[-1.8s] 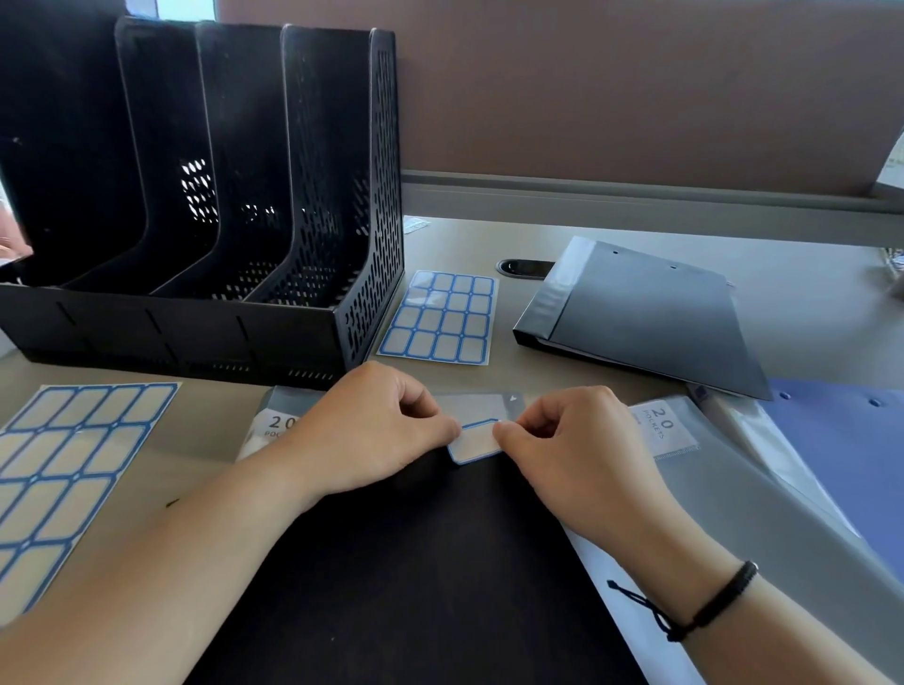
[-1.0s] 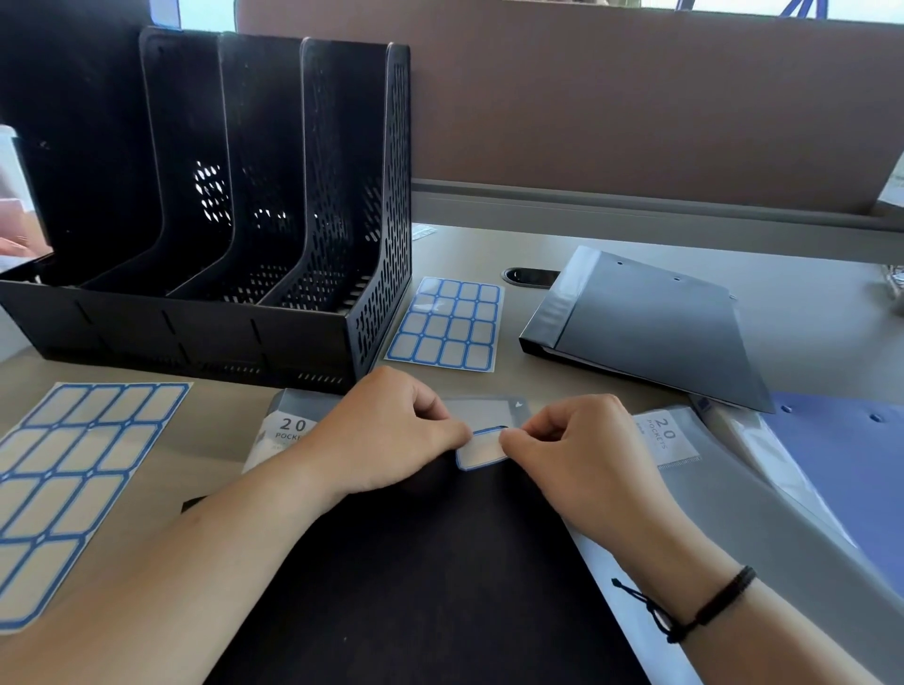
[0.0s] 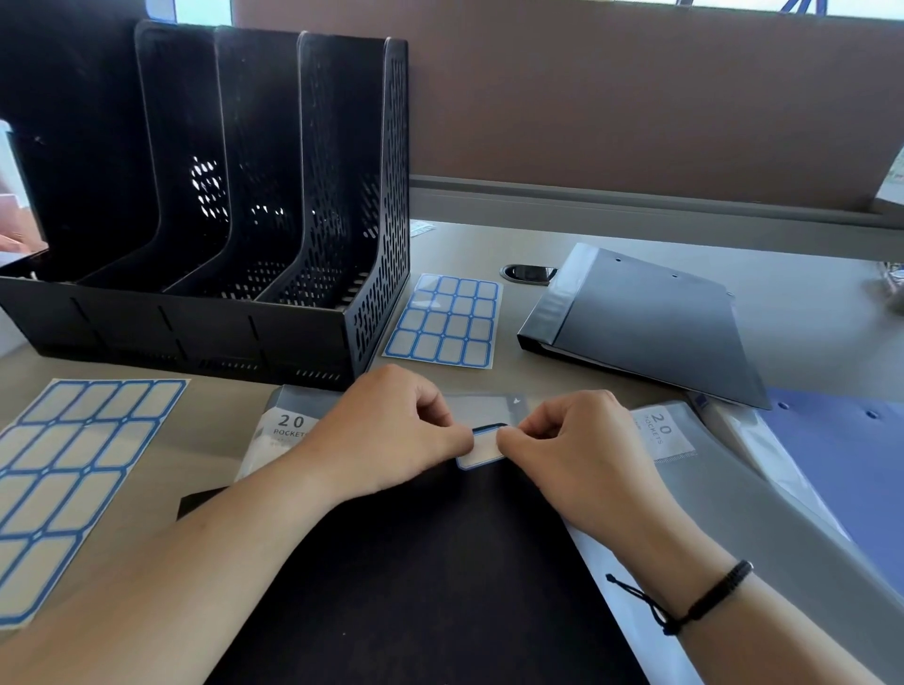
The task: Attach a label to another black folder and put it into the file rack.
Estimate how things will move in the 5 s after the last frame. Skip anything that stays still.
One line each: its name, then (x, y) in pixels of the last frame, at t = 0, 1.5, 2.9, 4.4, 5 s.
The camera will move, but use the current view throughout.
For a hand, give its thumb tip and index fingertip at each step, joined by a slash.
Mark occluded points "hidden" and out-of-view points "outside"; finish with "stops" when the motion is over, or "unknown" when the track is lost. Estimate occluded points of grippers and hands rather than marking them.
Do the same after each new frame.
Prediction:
plain black folder: (424, 590) (424, 590) (411, 604) (259, 541) outside
blue-bordered white label: (482, 448) (476, 446) (478, 445) (378, 185) outside
left hand: (471, 432)/(450, 445) (430, 410)/(458, 396) (448, 412)/(463, 405) outside/(24, 496) outside
right hand: (507, 430)/(520, 459) (476, 498)/(491, 398) (486, 477)/(529, 387) (418, 278)/(403, 304) outside/(63, 111)

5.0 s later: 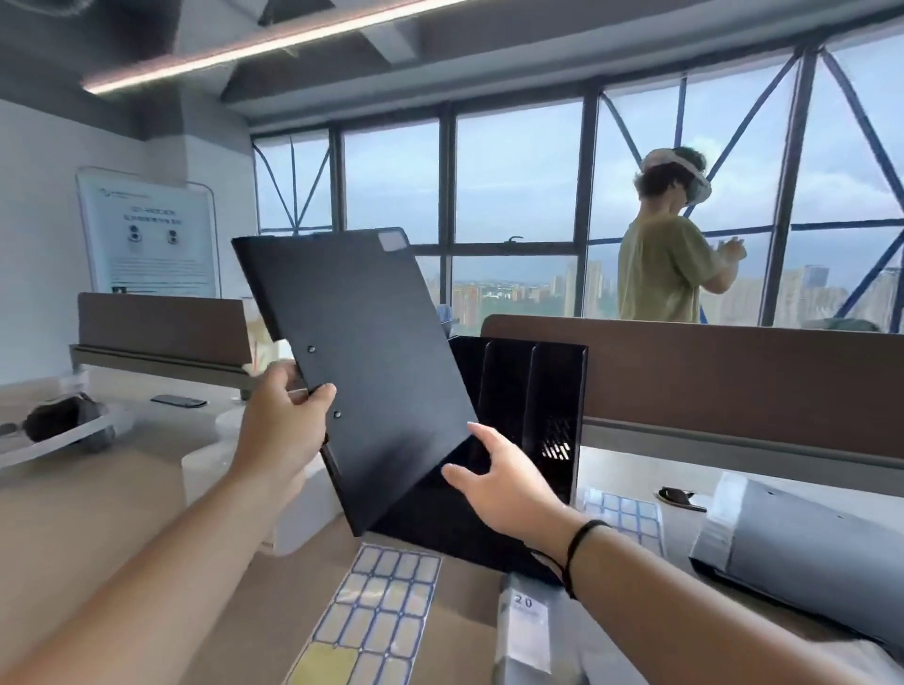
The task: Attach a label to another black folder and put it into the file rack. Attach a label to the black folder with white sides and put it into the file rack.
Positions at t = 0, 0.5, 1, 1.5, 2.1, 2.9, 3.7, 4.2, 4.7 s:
plain black folder: (364, 367) (348, 338) (383, 342) (392, 383) stops
blue-bordered white label: (391, 240) (374, 241) (406, 262) (422, 321) stops
left hand: (330, 385)/(326, 374) (320, 371)/(312, 361) (367, 365)/(361, 368) (374, 398)/(361, 431) (411, 435)/(412, 440) outside outside outside outside
right hand: (445, 460)/(469, 413) (354, 419)/(379, 392) (356, 453)/(383, 393) (363, 462)/(395, 413) (435, 528)/(427, 457) outside outside outside unknown

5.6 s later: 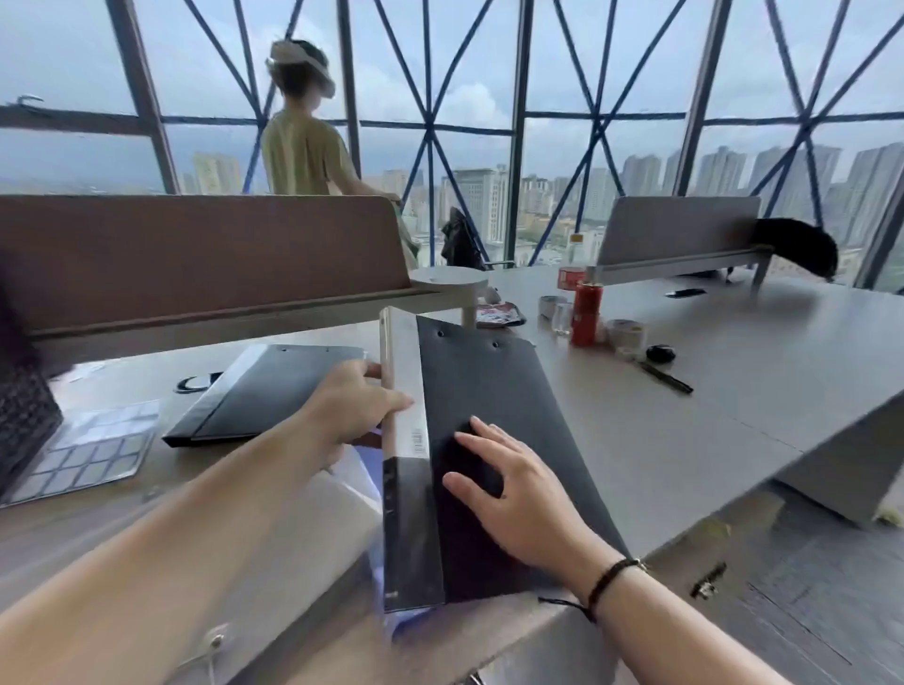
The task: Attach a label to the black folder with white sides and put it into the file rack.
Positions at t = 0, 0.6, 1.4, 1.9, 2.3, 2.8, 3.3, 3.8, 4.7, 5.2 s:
black folder with white spine: (487, 459) (75, 666) (45, 656) stops
label sheet with exposed yellow backing: outside outside outside outside outside outside (63, 508) (73, 516) (58, 506) (65, 492)
blue-bordered white label: hidden hidden hidden hidden hidden outside (51, 527) (63, 539) (46, 554) (47, 557)
left hand: (408, 398)/(401, 382) outside outside outside outside outside outside/(43, 480) (12, 517)/(62, 490) (14, 532)/(44, 489) (18, 537)/(48, 487)
right hand: (447, 473)/(455, 428) (95, 586)/(106, 515) outside outside outside outside (54, 519)/(43, 469) (54, 528)/(50, 496) (36, 539)/(29, 521) (42, 541)/(33, 531)

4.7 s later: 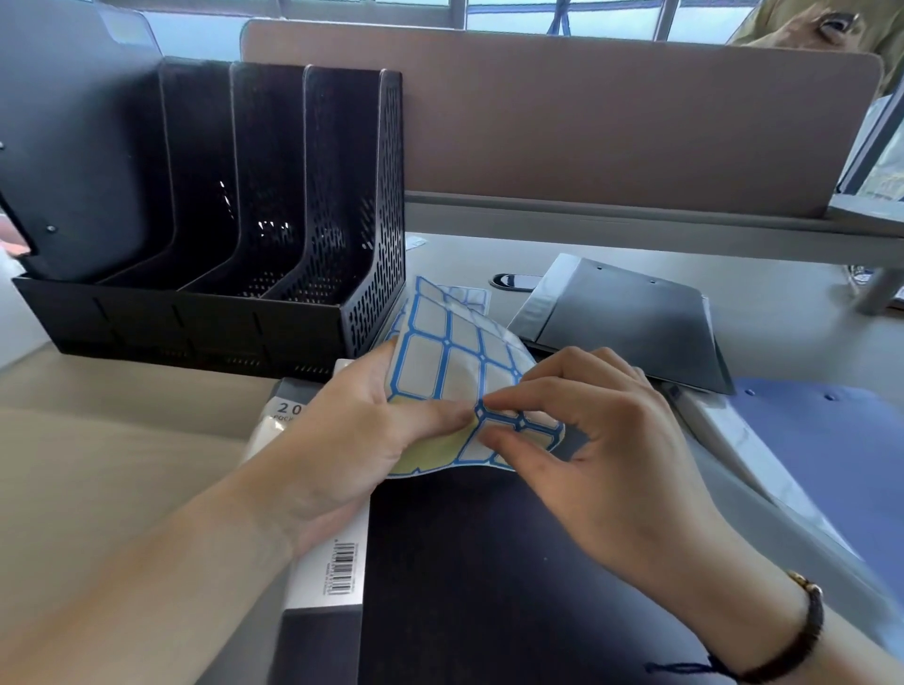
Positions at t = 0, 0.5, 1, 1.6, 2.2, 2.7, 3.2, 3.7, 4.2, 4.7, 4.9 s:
label sheet with exposed yellow backing: (459, 381) (467, 369) (459, 379) (463, 392) (455, 401) (443, 386) (430, 372) (389, 342) (153, 422) (102, 444) (102, 444)
blue-bordered white label: (480, 443) (482, 448) (481, 449) (478, 447) (487, 455) (474, 429) (486, 416) (529, 364) (478, 414) (477, 410) (496, 389)
left hand: (472, 412)/(489, 368) (475, 419)/(498, 370) (452, 377)/(476, 368) (458, 395)/(485, 391) (445, 384)/(470, 371) (419, 364)/(440, 352) (400, 351)/(418, 337) (358, 345)/(366, 312) (69, 467)/(81, 441) (248, 422)/(249, 361) (444, 438)/(432, 390)
right hand: (486, 428)/(481, 403) (489, 432)/(483, 416) (484, 425)/(480, 402) (486, 427)/(480, 419) (495, 419)/(495, 426) (498, 422)/(500, 434) (531, 419)/(539, 430) (545, 373)/(595, 342) (494, 427)/(511, 410) (490, 422)/(500, 394) (509, 393)/(517, 361)

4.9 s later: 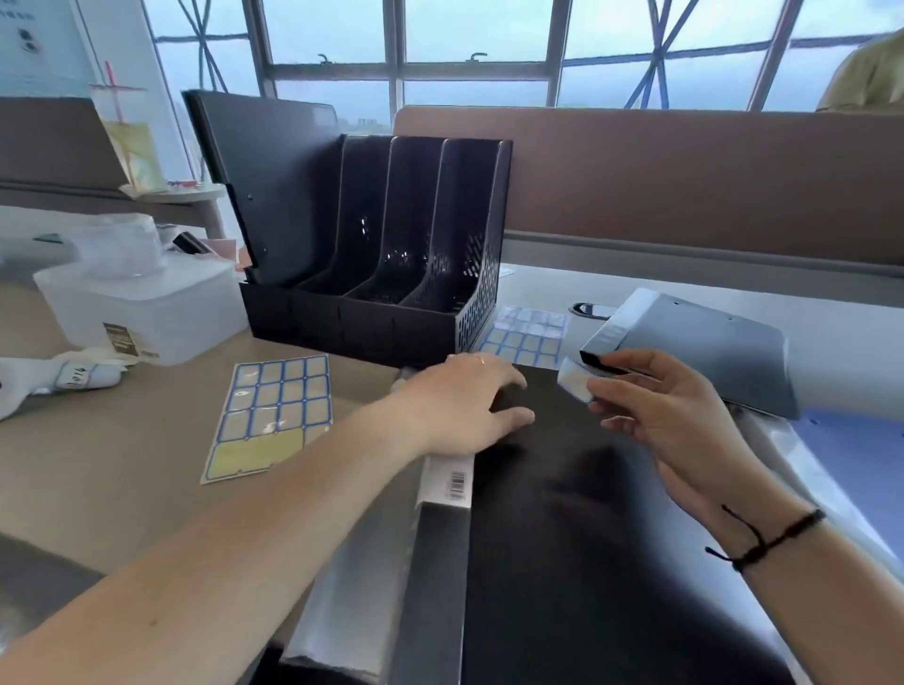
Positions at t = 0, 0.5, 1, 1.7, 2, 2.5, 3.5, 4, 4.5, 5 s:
black folder with white spine: (579, 523) (532, 515) (485, 501) (508, 478) (508, 478) (485, 483) (488, 480) stops
blue-bordered white label: (576, 380) (613, 375) (576, 417) (578, 414) (585, 406) (589, 413) (579, 420) (580, 419) (578, 418) (582, 412)
left hand: (534, 412)/(524, 381) (527, 435)/(521, 382) (506, 450)/(515, 377) (568, 395)/(560, 405) (571, 393)/(566, 398) (557, 434)/(562, 397) (572, 443)/(571, 396) (574, 441)/(572, 410) (576, 439)/(570, 417) (573, 438)/(568, 417)
right hand: (587, 382)/(594, 360) (621, 378)/(632, 363) (587, 439)/(586, 411) (588, 414)/(595, 394) (597, 404)/(610, 394) (599, 410)/(616, 399) (582, 410)/(607, 398) (580, 411)/(607, 398) (583, 413)/(612, 401) (621, 401)/(617, 401)

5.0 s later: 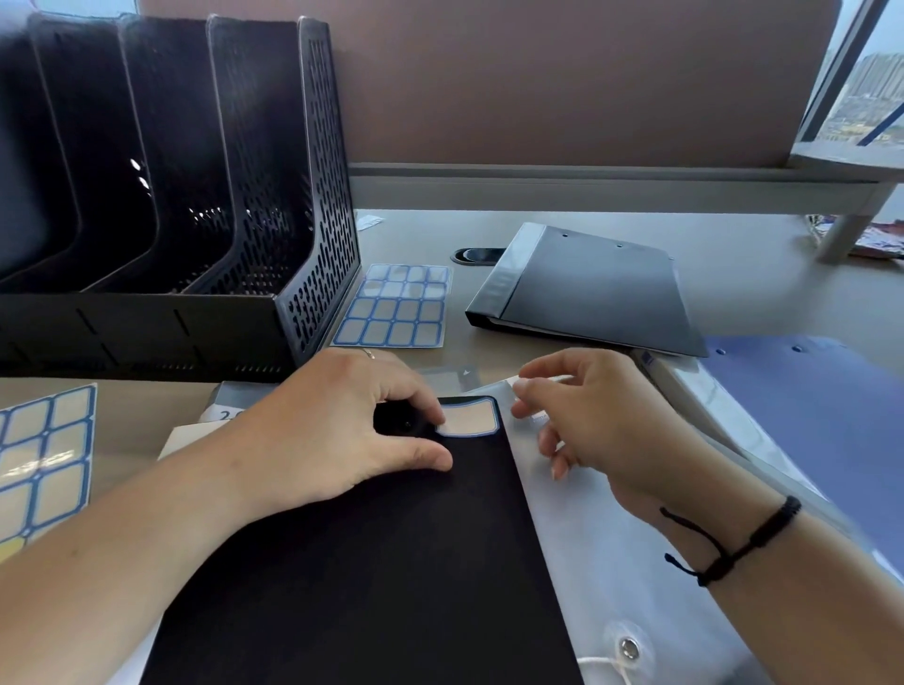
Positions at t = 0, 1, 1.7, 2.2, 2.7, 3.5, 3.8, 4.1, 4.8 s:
black folder with white spine: (346, 554) (363, 546) (363, 547) (368, 557) (365, 559) (359, 557) (361, 556) (361, 566) (317, 660)
blue-bordered white label: (468, 418) (475, 412) (473, 408) (480, 425) (489, 423) (481, 402) (484, 402) (491, 414) (479, 421)
left hand: (460, 463)/(451, 426) (445, 409)/(454, 377) (433, 389)/(460, 382) (435, 401)/(478, 385) (428, 397)/(464, 385) (410, 372)/(439, 377) (409, 368)/(438, 375) (425, 383)/(451, 383) (273, 478)/(305, 397)
right hand: (518, 382)/(514, 383) (486, 375)/(491, 391) (465, 377)/(488, 385) (441, 407)/(498, 404) (447, 438)/(480, 406) (474, 404)/(462, 360) (501, 362)/(464, 369) (430, 430)/(468, 401) (494, 358)/(473, 386)

